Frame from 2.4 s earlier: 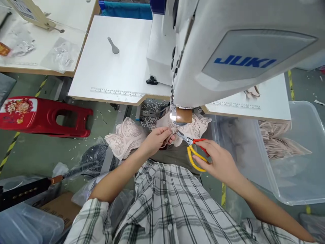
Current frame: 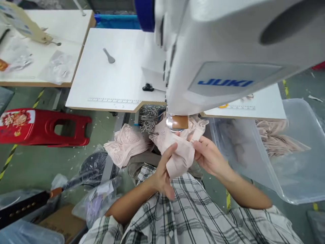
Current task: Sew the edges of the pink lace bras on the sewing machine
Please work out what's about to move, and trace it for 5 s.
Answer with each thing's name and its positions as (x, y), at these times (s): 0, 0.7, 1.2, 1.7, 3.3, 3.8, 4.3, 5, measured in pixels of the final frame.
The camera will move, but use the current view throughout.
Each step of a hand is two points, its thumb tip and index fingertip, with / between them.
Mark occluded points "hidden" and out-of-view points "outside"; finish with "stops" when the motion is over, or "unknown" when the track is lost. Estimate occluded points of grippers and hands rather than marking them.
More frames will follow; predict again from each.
pink lace bra: (179, 148) (167, 128) (166, 128) (166, 129) (169, 127) (182, 141) (191, 143) (182, 129)
left hand: (179, 189)/(180, 140) (179, 141)/(179, 122) (180, 138)/(177, 120) (178, 139)/(175, 121) (186, 144)/(178, 117) (188, 167)/(178, 147) (149, 141)/(151, 133) (174, 143)/(177, 135)
right hand: (189, 139)/(185, 144) (184, 105)/(182, 105) (181, 103)/(181, 104) (183, 100)/(183, 104) (191, 125)/(192, 121) (206, 144)/(200, 147) (280, 154)/(264, 150) (193, 123)/(194, 123)

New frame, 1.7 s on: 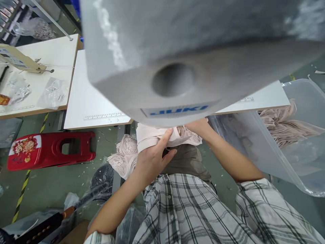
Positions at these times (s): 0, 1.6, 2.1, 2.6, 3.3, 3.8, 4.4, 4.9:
pink lace bra: (162, 136) (164, 134) (182, 146) (190, 146) (181, 132) (184, 132) stops
pink lace bra: (124, 155) (124, 155) (124, 155) (124, 155) (124, 155) (148, 164) (194, 182) (198, 163)
pink bra strap: hidden hidden hidden hidden hidden (217, 157) (201, 164) (225, 159)
left hand: (172, 148)/(167, 130) (181, 153)/(164, 128) (190, 174)/(176, 155) (146, 152)/(148, 143) (174, 149)/(175, 140) unknown
right hand: (169, 108)/(171, 111) (181, 134)/(182, 128) (200, 152)/(195, 154) (282, 152)/(265, 149) (189, 125)/(191, 125) (211, 143)/(216, 146) (186, 176)/(182, 169) (242, 124)/(236, 137)

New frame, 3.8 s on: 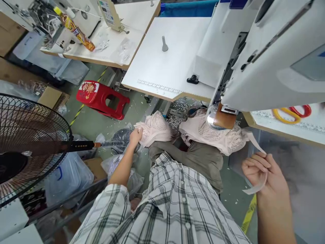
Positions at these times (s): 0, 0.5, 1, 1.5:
pink lace bra: (180, 142) (221, 178) (255, 167) (288, 170)
pink bra strap: (263, 169) (244, 163) (286, 173) (279, 150)
right hand: (268, 152)/(267, 159) (220, 165)/(215, 159) outside/(320, 159) (294, 143)/(266, 140)

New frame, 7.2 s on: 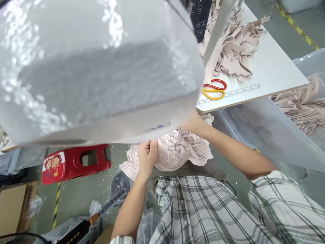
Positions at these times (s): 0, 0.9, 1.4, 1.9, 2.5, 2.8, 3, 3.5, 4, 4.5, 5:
pink lace bra: (178, 149) (181, 150) (220, 175) (182, 154) (184, 158) (183, 163) (183, 165) (180, 170) (182, 167) (178, 166) (181, 163)
pink bra strap: hidden hidden (190, 127) (242, 121) (181, 154) (182, 159) (182, 154) hidden hidden hidden (177, 150)
left hand: (154, 136)/(149, 150) (161, 134)/(156, 136) (202, 165)/(202, 172) (150, 152)/(149, 154) (178, 162)/(177, 155) (175, 162)/(174, 168) (173, 161)/(176, 164) (168, 164)/(173, 165) (170, 160)/(170, 163) (169, 156)/(171, 160) (172, 159)/(174, 159)
right hand: (166, 111)/(164, 111) (172, 111)/(170, 110) (187, 124)/(189, 125) (290, 88)/(295, 101) (182, 159)/(184, 156) (178, 164)/(177, 163) (181, 157)/(181, 159) (179, 167)/(178, 174) (176, 162)/(175, 168) (176, 161)/(170, 165) (181, 147)/(178, 151)

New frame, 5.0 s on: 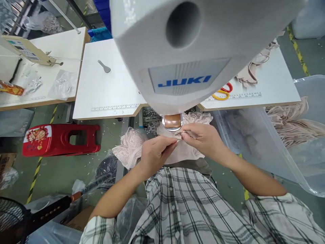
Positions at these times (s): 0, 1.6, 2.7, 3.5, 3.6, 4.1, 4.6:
pink lace bra: (183, 147) (183, 139) (186, 134) (188, 133) (189, 133) (189, 133) (185, 132)
left hand: (175, 142)/(177, 142) (161, 129)/(172, 126) (163, 127)/(170, 124) (166, 126)/(170, 123) (166, 126)/(171, 123) (163, 125)/(169, 123) (161, 124)/(161, 125)
right hand: (184, 133)/(181, 137) (179, 121)/(184, 127) (183, 115)/(181, 117) (181, 113)/(173, 112) (181, 113)/(173, 110) (181, 113)/(172, 106) unknown

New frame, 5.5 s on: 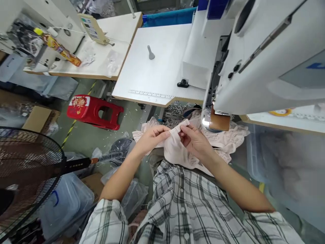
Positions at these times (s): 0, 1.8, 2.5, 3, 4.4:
red and yellow scissors: hidden (272, 142) (223, 156) (211, 151) (299, 110)
pink lace bra: (183, 150) (208, 157) (204, 154) (199, 152) (227, 156)
left hand: (171, 132)/(171, 134) (200, 133)/(196, 141) (198, 131)/(195, 139) (198, 131)/(196, 137) (232, 137)/(220, 148)
right hand: (182, 126)/(181, 128) (269, 148)/(273, 139) (221, 161)/(219, 151) (208, 156)/(208, 144) (242, 133)/(223, 140)

